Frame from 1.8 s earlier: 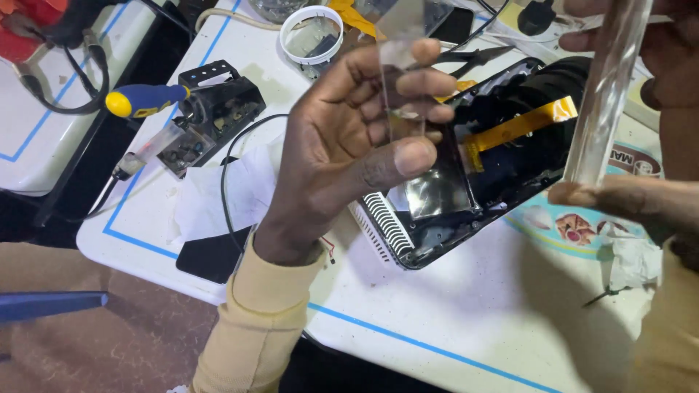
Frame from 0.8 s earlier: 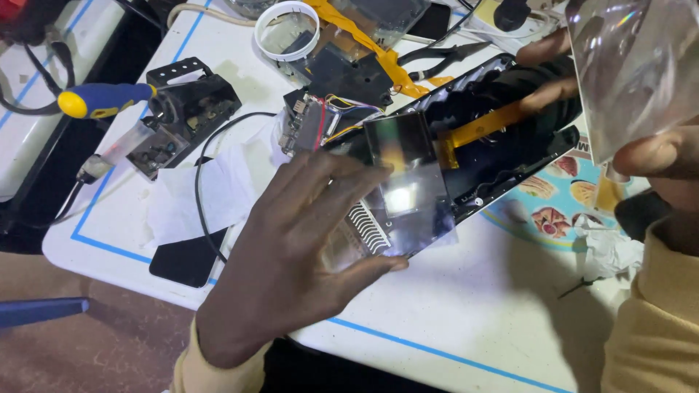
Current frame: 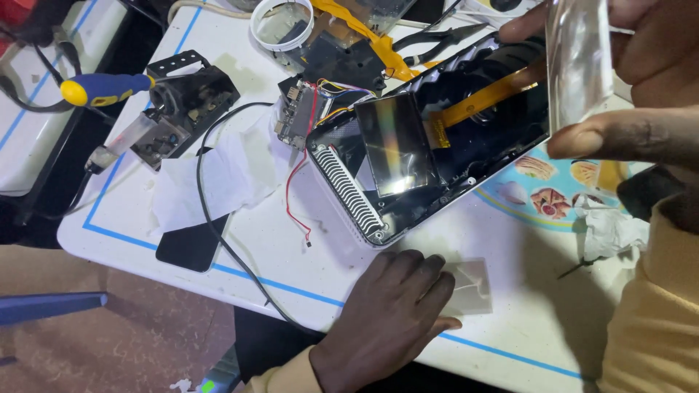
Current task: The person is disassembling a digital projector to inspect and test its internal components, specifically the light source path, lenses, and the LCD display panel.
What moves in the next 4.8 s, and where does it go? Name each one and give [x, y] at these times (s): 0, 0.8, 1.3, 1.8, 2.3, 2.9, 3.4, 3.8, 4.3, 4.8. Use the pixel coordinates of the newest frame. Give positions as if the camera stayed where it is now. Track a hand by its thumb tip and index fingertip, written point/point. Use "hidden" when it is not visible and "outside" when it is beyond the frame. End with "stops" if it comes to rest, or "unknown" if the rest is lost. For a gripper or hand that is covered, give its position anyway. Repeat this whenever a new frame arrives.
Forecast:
tinted rectangular glass plate: [457, 287] [443, 290] stops
clear Fresnel lens: [579, 60] [510, 64] [455, 161] [416, 86] [437, 91] [514, 37] [521, 41] [496, 65] [459, 99] [447, 111]
LCD panel with orange ribbon cable: [396, 145] [396, 145] [396, 145] [396, 145] [396, 145] [396, 145] [399, 150] [385, 112] [296, 8] [306, 16]
left hand: [459, 325]/[446, 281] [474, 337]/[452, 312] [399, 166]/[398, 137] [388, 126]/[385, 115] [392, 132]/[402, 122] [434, 219]/[391, 84] [404, 201]/[394, 71] [402, 174]/[362, 25] [263, 6]/outside [266, 11]/outside
right hand: [551, 150]/[516, 39] [490, 121]/outside [486, 230]/[459, 93] [478, 197]/outside [499, 131]/[491, 4] [549, 65]/[553, 55] [571, 72]/[572, 50] [624, 33]/[635, 10] [478, 116]/[506, 112] [470, 124]/[483, 122]

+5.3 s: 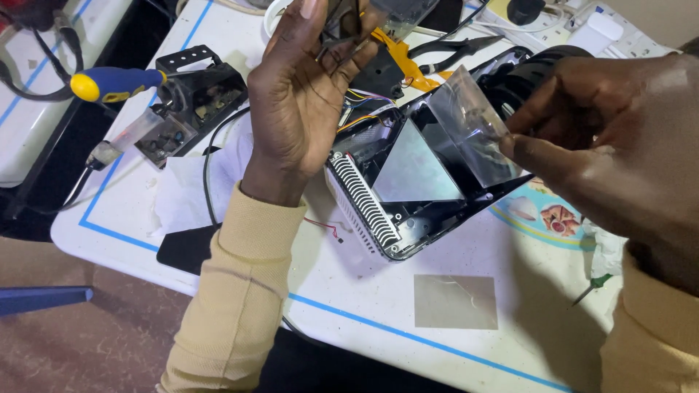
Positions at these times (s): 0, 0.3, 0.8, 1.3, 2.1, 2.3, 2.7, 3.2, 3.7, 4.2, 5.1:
tinted rectangular glass plate: [455, 301] [455, 301] [455, 301] [455, 301] [451, 298] [456, 300] [559, 267] [487, 110] [494, 102] [502, 92] [486, 106]
clear Fresnel lens: [475, 128] [474, 129] [469, 131] [444, 148] stops
LCD panel with orange ribbon cable: [347, 24] [347, 27] [345, 28] [344, 29] [335, 35] [340, 21] [337, 12] outside outside outside outside
left hand: [313, 15]/outside [315, 16]/outside [318, 16]/outside [322, 23]/outside [321, 28]/[325, 8] [318, 16]/outside [320, 14]/outside [319, 16]/[321, 0] [317, 3]/outside [319, 0]/outside [318, 5]/outside
right hand: [501, 140]/[513, 139] [504, 137]/[507, 138] [499, 140]/[496, 138] [506, 107]/[527, 121] [465, 327]/[464, 269] [465, 332]/[469, 285] [518, 257]/[530, 256] [510, 130]/[555, 100] unknown

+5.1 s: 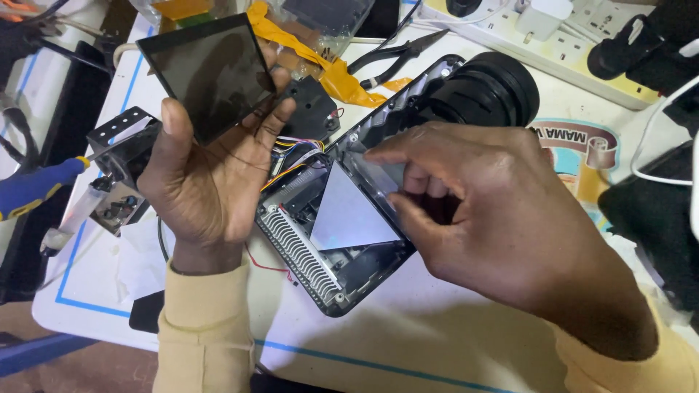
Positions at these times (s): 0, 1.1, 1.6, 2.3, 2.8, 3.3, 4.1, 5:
tinted rectangular glass plate: [374, 180] [365, 184] [361, 181] [364, 182] [362, 184] [361, 178] [367, 195] [367, 195]
LCD panel with orange ribbon cable: [208, 79] [208, 79] [210, 77] [212, 78] [209, 79] [211, 81] [212, 80] [544, 33]
left hand: [174, 109]/[233, 48] [174, 112]/[233, 53] [177, 114]/[239, 51] [181, 114]/[232, 49] [178, 117]/[236, 52] [177, 116]/[238, 53] [181, 117]/[237, 48] [364, 273]/[257, 215]
right hand: [395, 195]/[370, 163] [389, 193]/[354, 179] [391, 191]/[364, 193] [406, 203]/[373, 197] [402, 205]/[373, 204] [388, 215]/[345, 141] [400, 177]/[387, 171] [541, 20]/[529, 47]

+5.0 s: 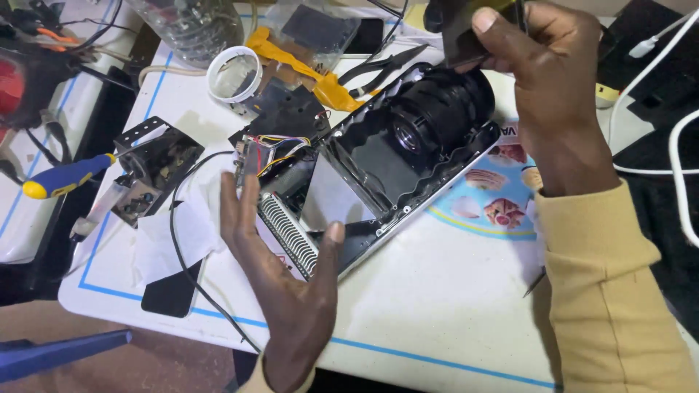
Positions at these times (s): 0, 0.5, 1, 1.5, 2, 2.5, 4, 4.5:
tinted rectangular glass plate: [354, 180] [354, 180] [354, 180] [354, 180] [335, 203] stops
LCD panel with orange ribbon cable: [481, 27] [486, 32] [420, 74] [415, 82] stops
open projector housing with black lens barrel: [377, 172] [378, 171] [371, 200] [386, 198] stops
left hand: [336, 225]/[248, 175] [302, 261]/[222, 193] [256, 231]/[212, 152] [324, 262]/[326, 175] [325, 275]/[326, 173] [320, 271]/[311, 160] [329, 261]/[316, 158] [333, 266]/[318, 164]
right hand: [475, 16]/[472, 40] [499, 27]/[492, 45] [430, 82]/[416, 90] [423, 91]/[414, 92] [421, 92]/[411, 96] [417, 94]/[409, 99] [417, 94]/[411, 100] [418, 92]/[417, 100]

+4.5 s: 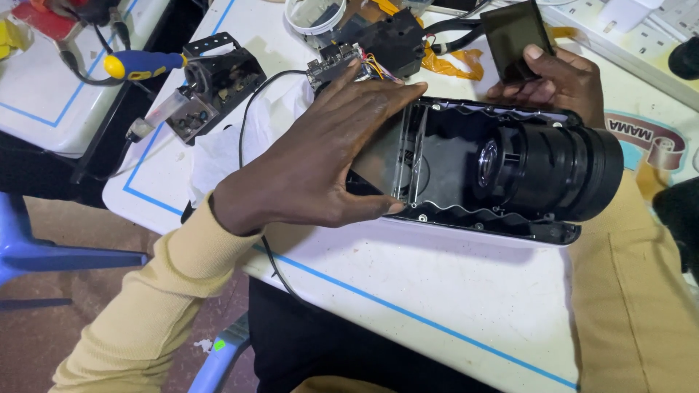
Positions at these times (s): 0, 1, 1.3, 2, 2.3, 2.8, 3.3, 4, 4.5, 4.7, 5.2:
tinted rectangular glass plate: [403, 153] [404, 153] [405, 152] [404, 154] [402, 153] [402, 154] [401, 150] [402, 152] [402, 163] [394, 166] [366, 146]
LCD panel with orange ribbon cable: [518, 42] [517, 42] [518, 41] [515, 42] [515, 42] [512, 40] [512, 37] [516, 37] [515, 36] [508, 44] [490, 55]
open projector housing with black lens barrel: [450, 166] [452, 167] [454, 165] [453, 167] [452, 168] [452, 168] [451, 166] [452, 168] [451, 168] [446, 170] [421, 169]
left hand: [406, 208]/[424, 90] [404, 205]/[423, 93] [406, 202]/[422, 91] [407, 191]/[421, 101] [406, 191]/[419, 103] [402, 191]/[413, 95] [390, 170]/[413, 90] [402, 203]/[420, 87] [403, 223]/[426, 84] [394, 225]/[414, 82] [354, 181]/[390, 68]
right hand: [527, 49]/[516, 62] [526, 50]/[521, 65] [526, 51]/[519, 61] [524, 52]/[515, 64] [525, 51]/[522, 64] [518, 49]/[513, 59] [519, 46]/[519, 53] [523, 49]/[502, 51] [520, 45]/[506, 54] [514, 58]/[500, 58] [491, 68]/[500, 91]

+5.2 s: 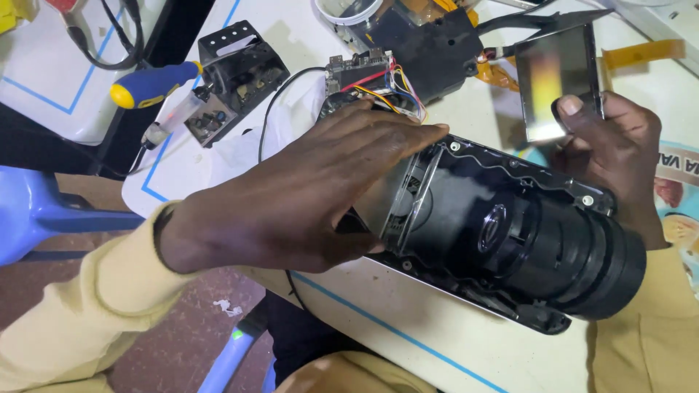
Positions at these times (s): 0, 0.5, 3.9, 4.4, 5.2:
tinted rectangular glass plate: [400, 196] [389, 198] [302, 105] [300, 120] [283, 130]
LCD panel with orange ribbon cable: [559, 83] [556, 84] hidden hidden [557, 124]
left hand: [385, 248]/[442, 134] [380, 224]/[435, 144] [224, 151]/[240, 49] [223, 128]/[246, 70] [197, 148]/[237, 58]

